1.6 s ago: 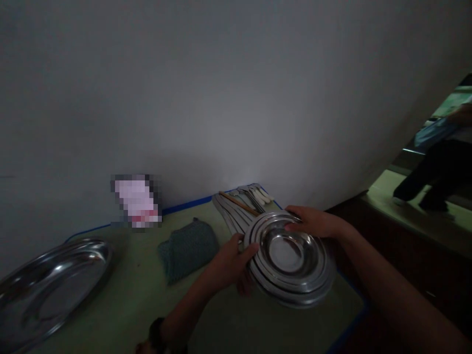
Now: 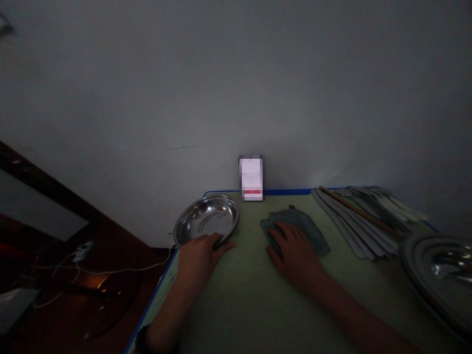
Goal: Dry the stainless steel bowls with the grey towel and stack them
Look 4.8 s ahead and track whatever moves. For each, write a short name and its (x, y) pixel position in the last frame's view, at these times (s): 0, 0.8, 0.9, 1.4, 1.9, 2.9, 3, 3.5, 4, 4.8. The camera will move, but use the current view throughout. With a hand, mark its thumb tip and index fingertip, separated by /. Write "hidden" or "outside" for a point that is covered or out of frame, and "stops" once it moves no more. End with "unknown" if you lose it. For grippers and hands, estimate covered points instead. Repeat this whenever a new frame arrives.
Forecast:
stainless steel bowl: (207, 221) (275, 241) (288, 245) (291, 242) (296, 243) (308, 243) (300, 237) (299, 213) (294, 202) (296, 175)
grey towel: (295, 232) (321, 214) (324, 211) (340, 204) (312, 222) (322, 223) (313, 223) (312, 211) (305, 173) (324, 174)
left hand: (232, 242)/(221, 243) (273, 280)/(284, 277) (284, 282)/(293, 279) (256, 255)/(252, 267) (269, 246)/(252, 249) (275, 253)/(264, 217) (271, 249)/(257, 215) (272, 214)/(265, 200) (271, 183)/(268, 196) (270, 160)/(265, 146)

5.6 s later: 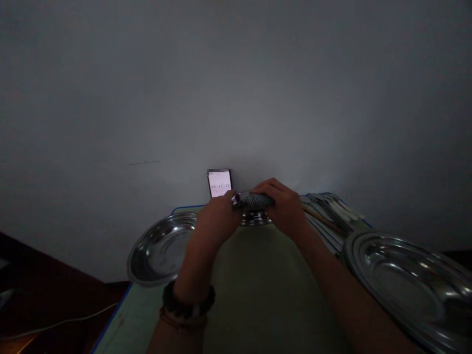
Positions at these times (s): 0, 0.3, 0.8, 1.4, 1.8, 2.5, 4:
stainless steel bowl: (253, 210) (254, 211) (256, 199) (265, 243) (253, 273) (242, 193) (244, 183)
grey towel: (254, 200) (261, 198) (284, 186) (264, 193) (248, 215) (272, 187) (269, 197)
left hand: (238, 207)/(238, 200) (234, 211)/(237, 205) (235, 203)/(238, 205) (240, 216)/(237, 215) (237, 220)/(234, 232) (211, 176)/(212, 187) (222, 176)/(219, 165)
right hand: (271, 204)/(251, 196) (275, 198)/(259, 190) (280, 185)/(281, 182) (268, 197)/(267, 186) (251, 220)/(253, 212) (274, 179)/(274, 182) (268, 188)/(268, 180)

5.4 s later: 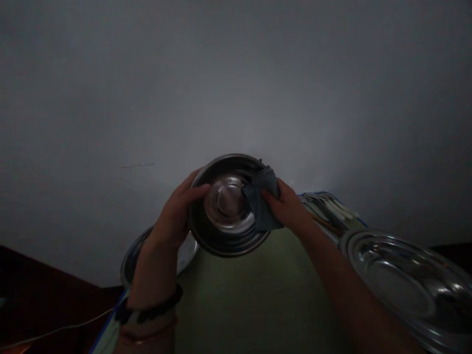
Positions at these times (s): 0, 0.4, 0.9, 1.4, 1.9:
stainless steel bowl: (231, 205) (241, 206) (225, 176) (220, 184) (237, 209)
grey towel: (263, 198) (272, 178) (255, 188) (260, 190) (269, 193)
left hand: (212, 184)/(220, 169) (223, 179)/(226, 166) (207, 175)/(194, 159) (201, 175)/(201, 170) (228, 185)/(231, 179)
right hand: (262, 189)/(262, 187) (272, 175)/(273, 173) (266, 175)/(256, 172) (269, 180)/(267, 173) (274, 186)/(266, 177)

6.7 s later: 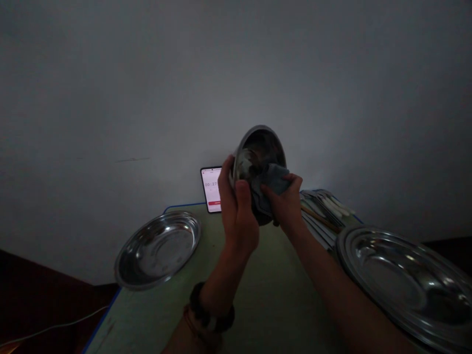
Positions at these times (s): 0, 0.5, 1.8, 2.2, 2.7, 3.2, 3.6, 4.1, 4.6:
stainless steel bowl: (259, 174) (237, 211) (246, 209) (243, 210) (243, 218) (247, 179) (236, 221) (241, 209) (239, 215)
grey towel: (270, 188) (264, 199) (266, 199) (268, 204) (268, 209) (260, 206) (265, 215) (261, 207) (269, 211)
left hand: (241, 182)/(235, 157) (214, 171)/(229, 178) (223, 175)/(235, 177) (222, 175)/(233, 179) (227, 181)/(238, 180) (238, 189)/(225, 156) (227, 213)/(237, 184) (229, 202)/(232, 178) (229, 202)/(233, 179)
right hand: (263, 186)/(287, 179) (263, 188)/(266, 181) (267, 178)/(271, 181) (269, 193)/(269, 185) (263, 193)/(268, 192) (259, 194)/(260, 191) (262, 201)/(259, 188) (260, 187)/(268, 181) (261, 201)/(264, 194)

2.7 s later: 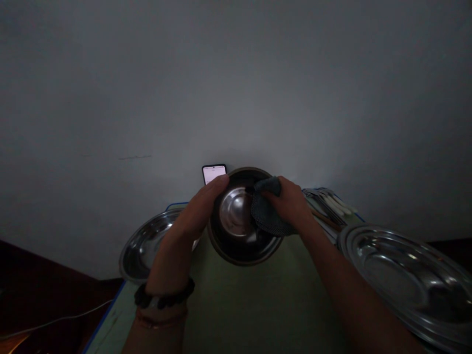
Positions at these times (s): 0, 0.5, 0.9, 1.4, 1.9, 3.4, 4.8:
stainless steel bowl: (245, 215) (249, 177) (238, 218) (243, 207) (241, 212) (239, 198) (236, 221)
left hand: (230, 178)/(240, 177) (240, 186)/(228, 153) (230, 210)/(239, 181) (231, 198)/(235, 175) (231, 199)/(236, 176) (226, 199)/(228, 159) (223, 217)/(235, 172)
right hand: (265, 190)/(270, 189) (260, 192)/(261, 188) (264, 198)/(260, 185) (261, 184)/(270, 178) (263, 199)/(266, 191) stops

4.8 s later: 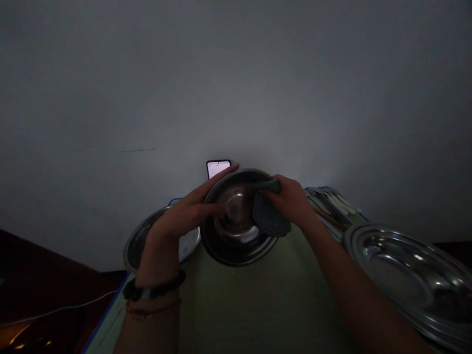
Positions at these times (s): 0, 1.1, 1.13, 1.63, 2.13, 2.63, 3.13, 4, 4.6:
stainless steel bowl: (240, 216) (247, 191) (247, 192) (241, 208) (246, 192) (247, 210) (263, 221) (243, 180) (276, 190)
grey towel: (270, 208) (276, 186) (276, 186) (274, 197) (275, 196) (278, 207) (279, 187) (289, 165) (264, 163)
left hand: (227, 212)/(239, 168) (232, 192)/(230, 150) (232, 193)/(231, 150) (221, 208)/(237, 166) (230, 179)/(228, 149) (234, 202)/(247, 171) (250, 194)/(259, 190) (234, 166)/(227, 150) (249, 164)/(265, 156)
right hand: (262, 189)/(266, 189) (269, 178)/(279, 169) (270, 175)/(278, 172) (264, 186)/(270, 184) (269, 175)/(272, 177) (269, 187)/(273, 188) (270, 181)/(280, 176) (306, 159)/(289, 156) (250, 178)/(236, 165)

